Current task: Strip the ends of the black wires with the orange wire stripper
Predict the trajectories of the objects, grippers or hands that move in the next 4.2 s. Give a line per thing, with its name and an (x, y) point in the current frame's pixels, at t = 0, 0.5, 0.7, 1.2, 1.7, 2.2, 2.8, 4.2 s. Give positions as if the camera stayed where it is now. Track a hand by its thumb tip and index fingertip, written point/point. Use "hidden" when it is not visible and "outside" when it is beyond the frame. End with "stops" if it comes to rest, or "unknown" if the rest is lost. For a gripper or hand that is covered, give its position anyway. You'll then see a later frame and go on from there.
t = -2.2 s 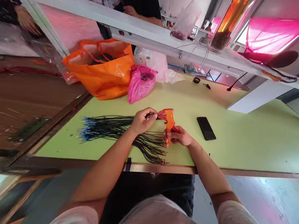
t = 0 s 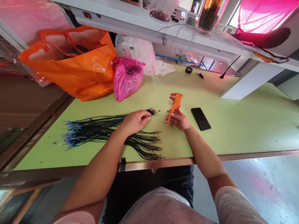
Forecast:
orange wire stripper: (176, 106) (175, 107) (175, 106) (165, 115) (163, 116) (163, 118) (162, 118) (177, 105)
black wire with blue tip: hidden hidden (114, 117) (112, 120) (111, 119) (111, 119) (110, 120) (112, 126)
left hand: (150, 119)/(151, 117) (153, 116)/(152, 117) (152, 114)/(152, 116) (149, 110)/(148, 111) (150, 112)/(149, 115) (149, 112)/(148, 114) (148, 113)/(147, 115) (154, 122)/(155, 124)
right hand: (171, 114)/(168, 112) (170, 116)/(168, 113) (170, 116)/(168, 113) (166, 127)/(161, 125) (165, 130)/(160, 128) (164, 131)/(159, 129) (160, 129)/(160, 130) (173, 114)/(170, 111)

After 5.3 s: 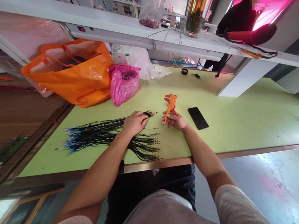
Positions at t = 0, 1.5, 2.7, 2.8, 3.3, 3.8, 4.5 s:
orange wire stripper: (171, 107) (170, 108) (164, 113) (162, 114) (158, 119) stops
black wire with blue tip: hidden (111, 122) (106, 123) (106, 123) (106, 123) (106, 124) (103, 124)
left hand: (147, 119)/(148, 119) (148, 119)/(147, 120) (144, 112)/(144, 114) (145, 113)/(145, 115) (145, 115)/(144, 117) (143, 115)/(143, 118) (141, 114)/(141, 117)
right hand: (167, 116)/(165, 113) (165, 118)/(163, 115) (163, 125)/(159, 122) (162, 127)/(157, 124) (158, 132)/(155, 131) (157, 131)/(156, 132) (154, 129)/(160, 132)

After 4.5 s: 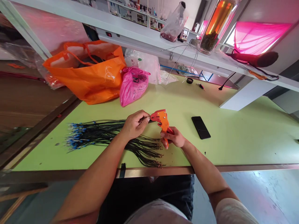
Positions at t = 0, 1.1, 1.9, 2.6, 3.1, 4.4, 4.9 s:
orange wire stripper: (164, 125) (176, 114) (174, 115) (173, 114) (173, 115) (172, 120) (169, 122)
left hand: (150, 118)/(148, 121) (159, 141)/(163, 138) (152, 123)/(153, 124) (153, 123)/(154, 123) (152, 124)/(154, 123) (151, 124)/(150, 125) (155, 118)/(153, 120)
right hand: (161, 135)/(165, 138) (172, 124)/(169, 121) (170, 126)/(168, 122) (168, 124)/(167, 120) (167, 125)/(166, 121) (169, 131)/(166, 129) (169, 133)/(164, 132)

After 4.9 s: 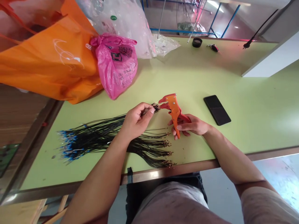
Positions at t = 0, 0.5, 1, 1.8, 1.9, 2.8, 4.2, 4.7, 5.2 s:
orange wire stripper: (175, 112) (172, 116) (172, 116) (172, 117) (172, 117) (174, 114) (182, 102) stops
left hand: (155, 110)/(153, 112) (155, 112)/(153, 113) (154, 113)/(152, 114) (153, 112)/(152, 114) (153, 112)/(152, 113) (153, 113)/(151, 115) (151, 114)/(152, 113) stops
right hand: (177, 129)/(170, 126) (174, 134)/(168, 131) (171, 132)/(170, 133) (171, 134)/(169, 133) (171, 134)/(169, 133) (168, 131)/(178, 132) (177, 117)/(174, 112) stops

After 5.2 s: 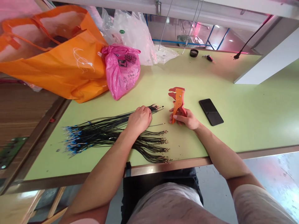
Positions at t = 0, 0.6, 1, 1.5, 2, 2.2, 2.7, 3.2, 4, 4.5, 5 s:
orange wire stripper: (178, 103) (178, 103) (178, 103) (177, 104) (177, 105) (172, 110) (169, 115) (168, 115) (169, 115) (169, 115) (170, 113)
left hand: (149, 114)/(150, 115) (151, 114)/(151, 114) (151, 114)/(151, 115) (154, 113)/(154, 114) (151, 109)/(151, 109) (152, 108)/(151, 108) (155, 111)/(153, 110) (154, 111)/(153, 112) stops
right hand: (173, 116)/(171, 112) (173, 116)/(171, 113) (173, 117)/(171, 112) (173, 117)/(171, 113) (174, 119)/(171, 115) (174, 125)/(168, 121) (171, 131)/(166, 127) (171, 132)/(166, 128) (167, 129)/(167, 129) (167, 128)/(170, 131) (166, 127)/(174, 128)

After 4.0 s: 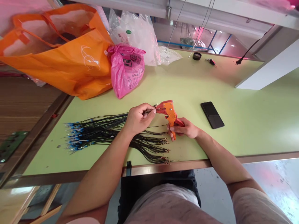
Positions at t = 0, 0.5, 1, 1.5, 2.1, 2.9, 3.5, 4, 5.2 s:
orange wire stripper: (171, 116) (172, 116) (173, 114) (186, 103) (183, 104) (182, 105) (181, 106) (175, 113) (172, 116)
black wire with blue tip: (115, 119) (115, 119) (114, 120) (117, 125) hidden hidden hidden hidden hidden
left hand: (156, 112)/(154, 113) (156, 111)/(154, 113) (156, 112)/(155, 113) (157, 120)/(156, 123) (151, 114)/(151, 114) (154, 116)/(153, 117) (157, 112)/(157, 112) (158, 110)/(157, 111) (156, 112)/(155, 113)
right hand: (170, 130)/(169, 130) (169, 129)/(172, 132) (169, 128)/(176, 129) (182, 114)/(177, 110) (179, 116)/(176, 112) (178, 116)/(175, 113) (178, 118)/(174, 114) (175, 128)/(169, 124) (171, 130)/(169, 130)

